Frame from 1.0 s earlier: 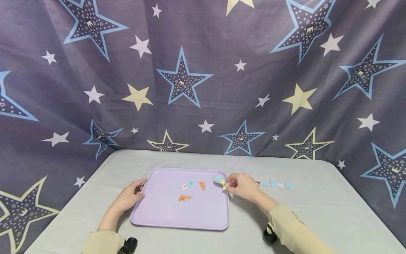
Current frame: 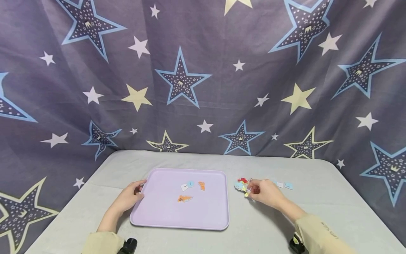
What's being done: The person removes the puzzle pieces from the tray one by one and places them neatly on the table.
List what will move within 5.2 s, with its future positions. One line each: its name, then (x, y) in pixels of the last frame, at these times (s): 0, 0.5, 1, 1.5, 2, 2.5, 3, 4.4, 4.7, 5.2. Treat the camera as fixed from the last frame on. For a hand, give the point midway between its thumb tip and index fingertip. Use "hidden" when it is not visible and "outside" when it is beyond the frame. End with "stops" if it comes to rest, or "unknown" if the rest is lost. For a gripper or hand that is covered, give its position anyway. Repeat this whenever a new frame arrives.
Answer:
right hand: (244, 192) (245, 193) (246, 194) (242, 188) (224, 186) (204, 190) (190, 196) (182, 199) stops

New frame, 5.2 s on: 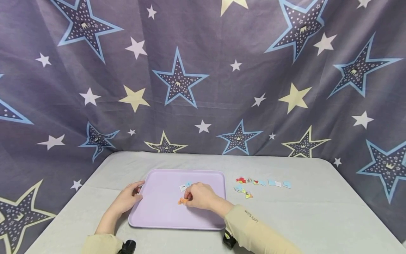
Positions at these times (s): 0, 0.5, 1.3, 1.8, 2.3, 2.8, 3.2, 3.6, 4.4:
long orange puzzle piece: (184, 201) (187, 202) (197, 199) (202, 201) (210, 197) (219, 193) (229, 193) (241, 191) (257, 191)
right hand: (183, 201) (186, 202) (194, 199) (200, 201) (207, 197) (216, 193) (225, 192) (237, 192) (253, 190)

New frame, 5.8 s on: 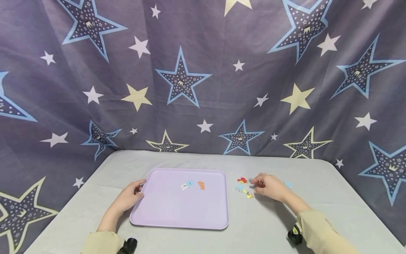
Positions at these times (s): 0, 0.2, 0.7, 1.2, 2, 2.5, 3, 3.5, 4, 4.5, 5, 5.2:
white and blue puzzle piece: (187, 185) (187, 185) (187, 185) (187, 185) (187, 185) (187, 185) (187, 185) (192, 183) (203, 182) (216, 183) (231, 185) (238, 186)
right hand: (248, 186) (242, 185) (221, 181) (203, 178) (186, 182) (185, 183) (186, 184) (190, 182) (201, 182) (214, 182) (228, 184) (235, 186)

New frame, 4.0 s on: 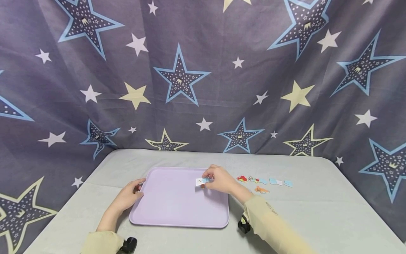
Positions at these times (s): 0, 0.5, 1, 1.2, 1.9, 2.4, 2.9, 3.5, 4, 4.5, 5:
white and blue puzzle piece: (202, 181) (216, 181) (231, 183) (238, 185) (258, 187) (272, 189) (279, 191) stops
right hand: (200, 181) (214, 181) (228, 183) (235, 185) (255, 187) (269, 188) (277, 191) (276, 191) (256, 184) (229, 181) (210, 181)

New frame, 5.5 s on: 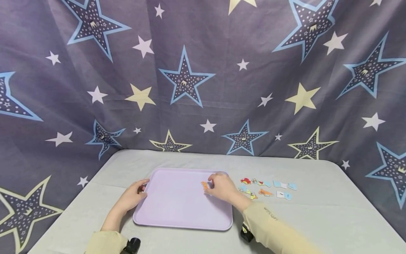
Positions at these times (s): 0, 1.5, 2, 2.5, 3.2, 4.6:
small orange puzzle piece: (205, 186) (207, 187) (208, 188) (217, 187) (243, 185) (286, 190)
right hand: (203, 186) (203, 187) (205, 190) (214, 188) (239, 185) (280, 190)

